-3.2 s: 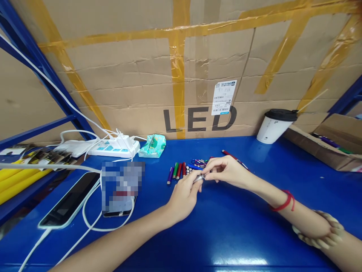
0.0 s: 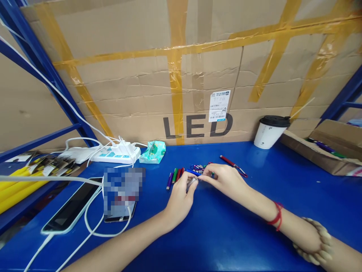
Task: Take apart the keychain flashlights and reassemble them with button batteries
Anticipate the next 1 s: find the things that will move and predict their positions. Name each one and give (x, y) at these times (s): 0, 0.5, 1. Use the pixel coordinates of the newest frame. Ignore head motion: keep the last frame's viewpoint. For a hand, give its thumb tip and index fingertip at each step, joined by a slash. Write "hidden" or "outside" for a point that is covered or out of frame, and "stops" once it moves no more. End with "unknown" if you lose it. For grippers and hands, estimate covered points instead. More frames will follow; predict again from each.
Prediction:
silver flashlight barrel: (191, 183) (194, 186) (196, 192)
left hand: (197, 180)/(199, 180) (201, 182)/(202, 183) (202, 194)/(204, 191)

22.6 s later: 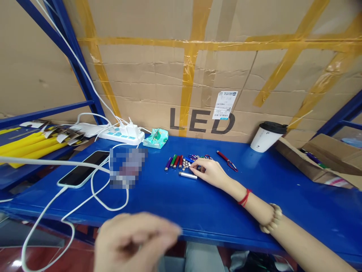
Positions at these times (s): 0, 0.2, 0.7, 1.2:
left hand: (161, 224)/(165, 229) (172, 183)/(182, 186) (179, 191)/(183, 186) (186, 189)/(190, 193)

